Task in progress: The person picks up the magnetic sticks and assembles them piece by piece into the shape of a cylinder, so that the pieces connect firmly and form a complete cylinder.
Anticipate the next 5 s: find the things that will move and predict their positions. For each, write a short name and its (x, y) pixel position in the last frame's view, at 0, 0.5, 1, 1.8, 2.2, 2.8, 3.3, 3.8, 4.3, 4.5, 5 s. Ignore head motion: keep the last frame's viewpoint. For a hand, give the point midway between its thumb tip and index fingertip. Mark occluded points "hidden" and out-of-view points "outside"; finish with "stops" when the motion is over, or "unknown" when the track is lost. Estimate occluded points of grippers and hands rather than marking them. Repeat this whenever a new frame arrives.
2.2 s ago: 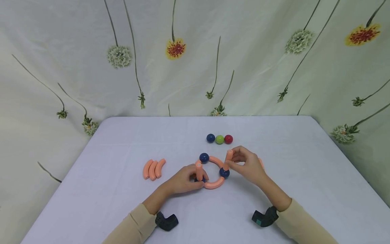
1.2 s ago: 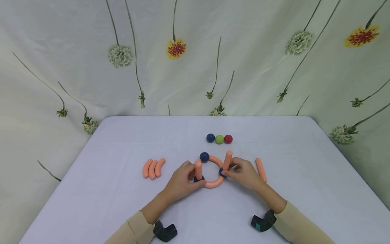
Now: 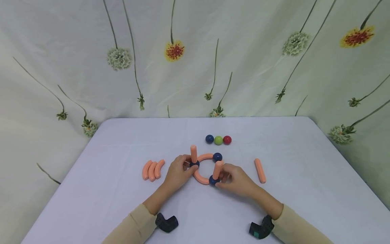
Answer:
left hand: (188, 162) (191, 158) (193, 155) (194, 153) (194, 153) (189, 161) (199, 178) (199, 177) (197, 178) (196, 178) (194, 178)
right hand: (208, 181) (204, 183) (200, 180) (197, 179) (197, 179) (197, 178) (201, 177) (217, 174) (229, 169) (234, 167) (245, 162)

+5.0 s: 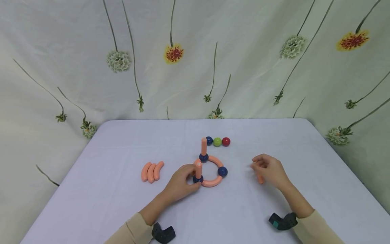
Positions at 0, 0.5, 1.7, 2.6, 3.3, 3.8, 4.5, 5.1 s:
straight peach magnetic stick: (259, 174) (259, 172) (258, 171) (240, 168) (229, 159) (226, 158) stops
right hand: (244, 163) (248, 164) (247, 164) (231, 160) (221, 154) (218, 154) (217, 159) (213, 169)

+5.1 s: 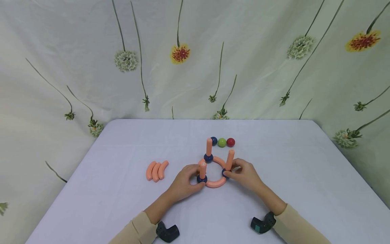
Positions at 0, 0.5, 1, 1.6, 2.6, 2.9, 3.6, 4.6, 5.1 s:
right hand: (218, 169) (218, 170) (217, 170) (217, 171) (222, 169) (227, 161) (227, 142) (225, 143) (227, 140)

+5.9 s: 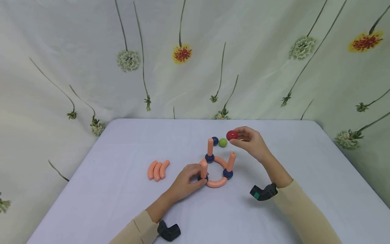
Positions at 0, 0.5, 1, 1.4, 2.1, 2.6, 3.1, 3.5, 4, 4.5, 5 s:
red magnetic ball: (232, 136) (223, 139) (215, 145) (211, 150) (206, 159) (206, 159) (206, 159) (206, 159) (206, 159) (202, 158) (197, 153)
left hand: (200, 177) (200, 177) (200, 177) (200, 177) (200, 177) (200, 177) (200, 177) (200, 178) (200, 178) (197, 176) (191, 168)
right hand: (223, 136) (215, 141) (207, 147) (203, 151) (198, 160) (199, 161) (214, 154) (217, 160) (214, 168) (214, 172) (212, 174)

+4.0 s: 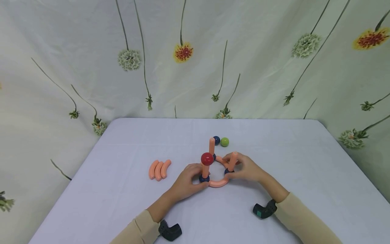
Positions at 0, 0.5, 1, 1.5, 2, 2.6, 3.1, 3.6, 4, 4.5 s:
magnetic ring assembly with blue balls and upright peach sticks: (215, 170) (214, 170) (211, 168) (210, 167) stops
straight peach magnetic stick: (233, 161) (230, 164) (226, 164) (221, 167) (218, 167) (214, 168) (211, 169) stops
red magnetic ball: (207, 159) (204, 157) (198, 152) (195, 146) (193, 144) (192, 141) stops
left hand: (202, 178) (199, 175) (193, 168) (188, 163) (188, 168) (202, 178) stops
right hand: (215, 168) (215, 172) (214, 174) (212, 177) (210, 177) (206, 178) (203, 179) (213, 167) (218, 153) (219, 142)

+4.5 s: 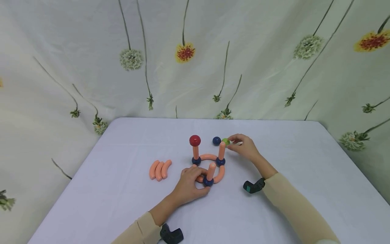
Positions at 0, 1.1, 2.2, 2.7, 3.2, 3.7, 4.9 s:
green magnetic ball: (226, 142) (226, 142) (230, 135) (227, 141) (217, 153) (213, 160) (209, 162)
right hand: (220, 143) (217, 142) (221, 135) (218, 141) (208, 154) (203, 160) (216, 162)

